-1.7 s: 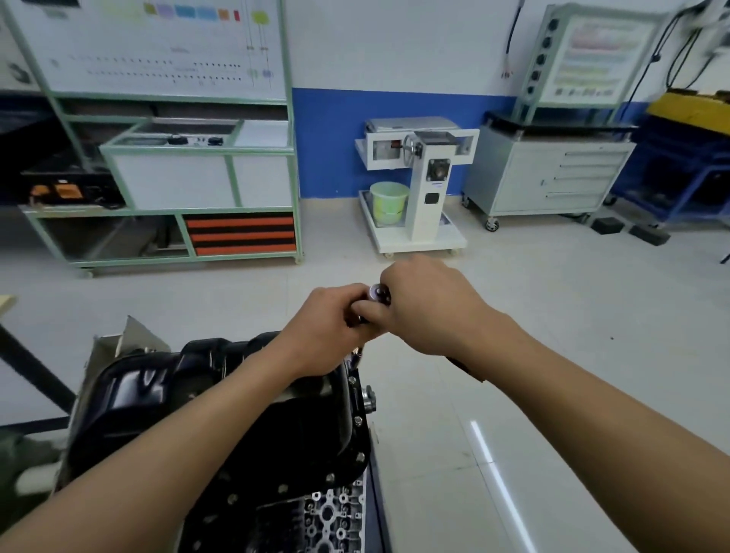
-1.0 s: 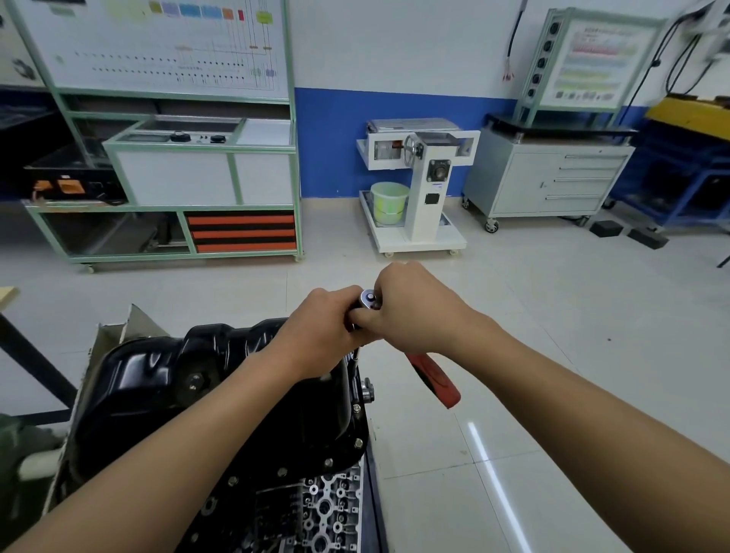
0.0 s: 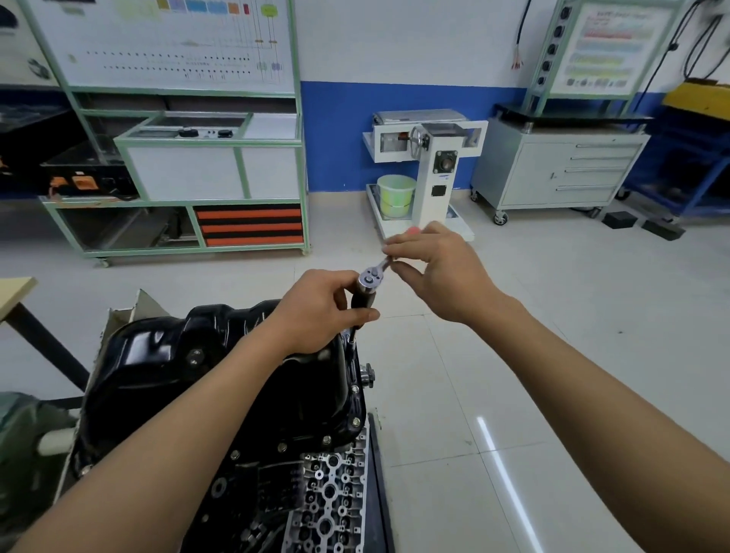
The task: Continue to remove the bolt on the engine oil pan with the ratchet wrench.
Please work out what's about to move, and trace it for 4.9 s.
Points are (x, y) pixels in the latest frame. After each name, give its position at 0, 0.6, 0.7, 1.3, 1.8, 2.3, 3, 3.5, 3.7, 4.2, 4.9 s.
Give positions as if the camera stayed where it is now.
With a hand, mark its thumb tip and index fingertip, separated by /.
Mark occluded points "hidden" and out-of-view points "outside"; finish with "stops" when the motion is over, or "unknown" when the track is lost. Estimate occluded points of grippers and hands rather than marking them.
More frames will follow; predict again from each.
red-handled ratchet wrench with socket: (381, 267) (382, 292) (385, 280) (377, 273) (360, 321) (362, 271) (364, 318) (382, 281) (370, 268) (392, 291) (371, 278)
left hand: (377, 314)/(364, 307) (370, 310)/(364, 301) (372, 317)/(372, 304) (373, 309)/(366, 309) (367, 298)/(363, 297) (367, 320)/(371, 311) (368, 300)/(360, 302) (369, 309)/(370, 304) (372, 316)/(372, 302) (378, 314)/(359, 297) (371, 319)/(375, 309)
right hand: (393, 263)/(384, 250) (386, 298)/(402, 308) (399, 270)/(398, 279) (393, 270)/(384, 268) (326, 330)/(373, 350) (390, 261)/(350, 257) (328, 321)/(377, 351) (402, 276)/(396, 272) (384, 267)/(359, 249) (391, 298)/(409, 301) (391, 271)/(373, 270)

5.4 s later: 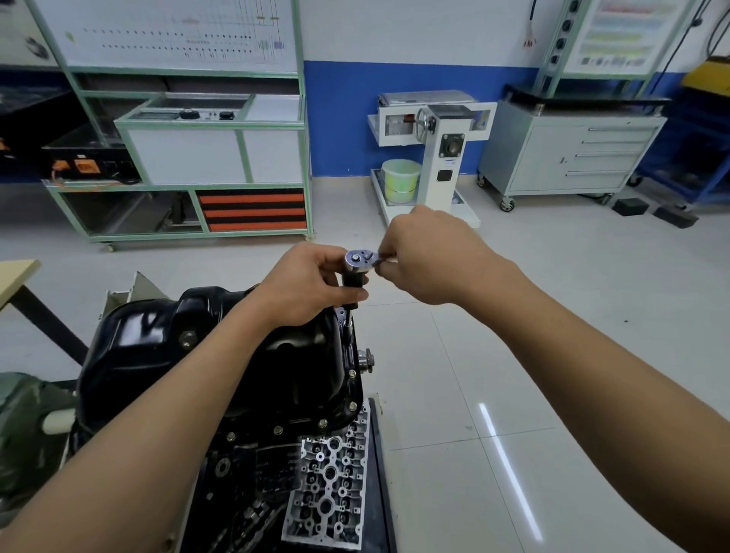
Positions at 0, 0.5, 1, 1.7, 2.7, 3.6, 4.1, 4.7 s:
red-handled ratchet wrench with socket: (372, 260) (363, 318) (369, 266) (368, 327) (376, 262) (357, 252) (371, 252) (383, 302)
left hand: (362, 295)/(368, 275) (355, 304)/(363, 289) (361, 310)/(372, 293) (365, 300)/(336, 283) (373, 307)/(360, 282) (362, 300)/(364, 287) (365, 295)/(364, 277) (363, 296)/(358, 282)
right hand: (375, 256)/(385, 257) (332, 295)/(379, 303) (390, 260)/(367, 267) (340, 300)/(379, 315) (376, 269)/(383, 260) (390, 255)/(357, 248) (371, 254)/(361, 245) (348, 287)/(388, 292)

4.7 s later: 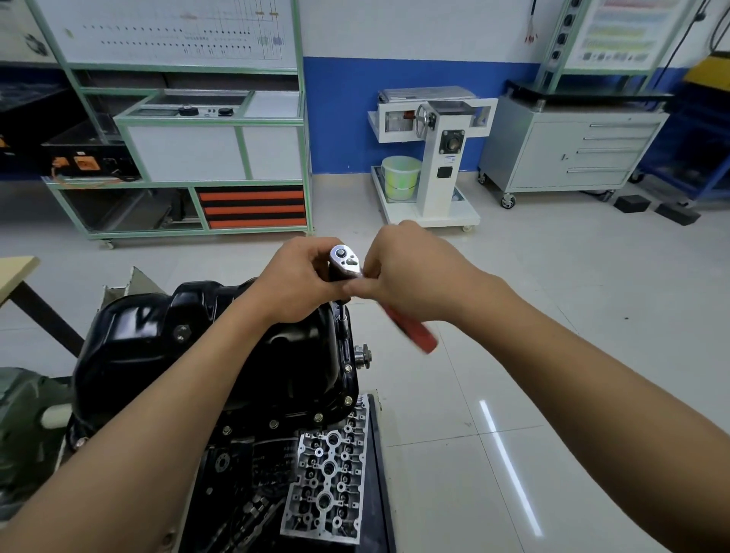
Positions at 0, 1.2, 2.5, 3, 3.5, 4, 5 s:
red-handled ratchet wrench with socket: (378, 296) (352, 308) (346, 311) (358, 259) (364, 246) (349, 302) (384, 250)
left hand: (358, 290)/(353, 276) (339, 297)/(346, 290) (344, 297)/(355, 291) (355, 296)/(365, 274) (358, 292)/(363, 277) (343, 283)/(322, 273) (367, 296)/(354, 280)
right hand: (342, 281)/(382, 286) (323, 284)/(377, 290) (320, 286)/(367, 296) (381, 252)/(365, 251) (368, 244)/(358, 236) (321, 303)/(385, 315) (391, 249)/(392, 238)

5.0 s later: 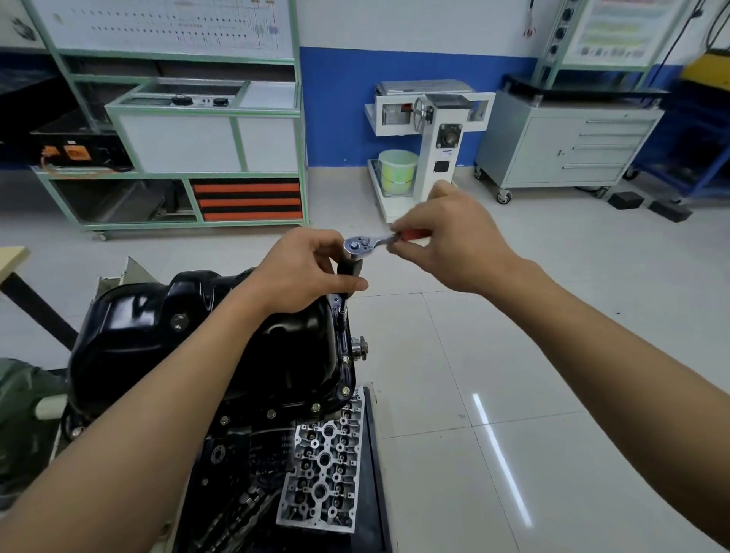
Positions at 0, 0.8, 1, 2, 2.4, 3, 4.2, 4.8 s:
red-handled ratchet wrench with socket: (382, 241) (363, 236) (347, 233) (361, 283) (370, 238) (384, 250) (363, 224) (345, 274)
left hand: (365, 287)/(352, 271) (358, 289)/(358, 276) (354, 285)/(359, 272) (354, 275)/(344, 272) (360, 288)/(355, 288) (365, 273)/(361, 266) (351, 269)/(355, 260) (352, 255)/(341, 257)
right hand: (390, 239)/(391, 229) (374, 223)/(353, 219) (352, 220)/(327, 218) (368, 330)/(338, 263) (399, 229)/(374, 236) (399, 257)/(417, 263) (375, 211)/(381, 215) (317, 324)/(316, 318)

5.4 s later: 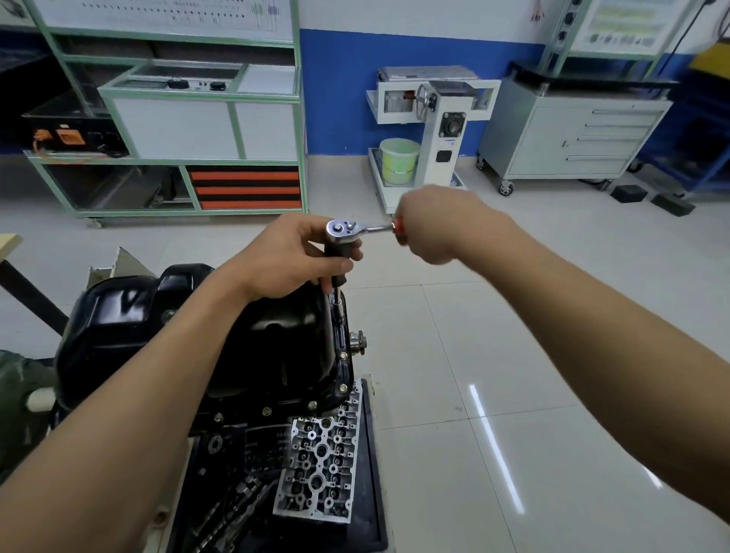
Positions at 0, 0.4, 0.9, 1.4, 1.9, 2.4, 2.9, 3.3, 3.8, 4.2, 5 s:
red-handled ratchet wrench with socket: (374, 228) (364, 216) (344, 268) (363, 265) (367, 214) (362, 264) (372, 251) (365, 213) (382, 238) (344, 279) (374, 227)
left hand: (344, 265)/(355, 250) (348, 260)/(347, 248) (357, 249)/(336, 244) (343, 262)/(348, 253) (353, 260)/(346, 244) (355, 247)/(333, 243) (345, 256)/(356, 241) (345, 260)/(357, 244) (353, 251)/(350, 237) (355, 262)/(331, 252) (355, 258)/(359, 245)
right hand: (408, 227)/(402, 235) (393, 198)/(382, 202) (314, 331)/(331, 319) (384, 334)/(380, 331) (392, 201)/(390, 198) (357, 309)/(395, 326) (400, 295)/(412, 304) (394, 203)/(380, 186) (394, 274)/(428, 273) (319, 328)/(360, 351) (398, 222)/(398, 225)

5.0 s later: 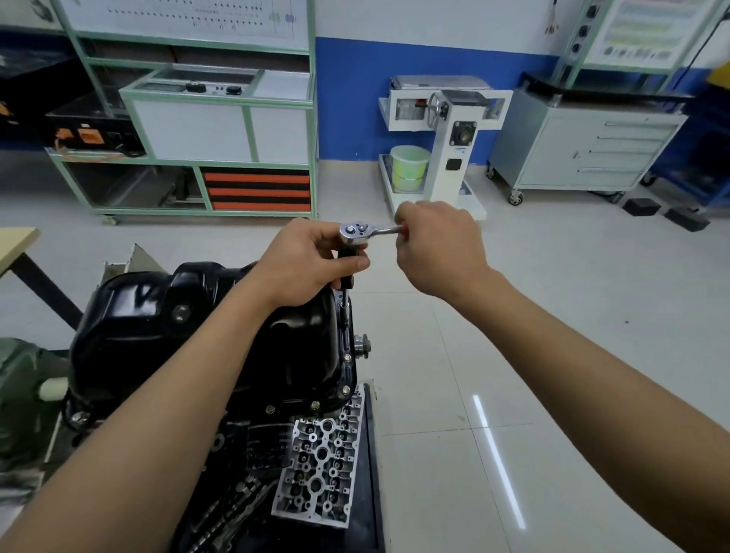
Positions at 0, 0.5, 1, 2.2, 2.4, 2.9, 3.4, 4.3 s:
red-handled ratchet wrench with socket: (382, 231) (328, 267) (374, 266) (379, 254) (382, 229) (388, 226) (355, 277) (387, 222)
left hand: (363, 261)/(367, 249) (374, 253)/(354, 245) (370, 268)/(359, 261) (360, 265)/(356, 254) (354, 262)/(365, 249) (361, 259)/(360, 250) (372, 264)/(342, 253) (365, 264)/(357, 257)
right hand: (406, 228)/(406, 230) (293, 298)/(292, 336) (360, 293)/(391, 306) (375, 291)/(414, 288) (402, 222)/(409, 235) (404, 224)/(416, 233) (324, 307)/(359, 331) (411, 214)/(416, 219)

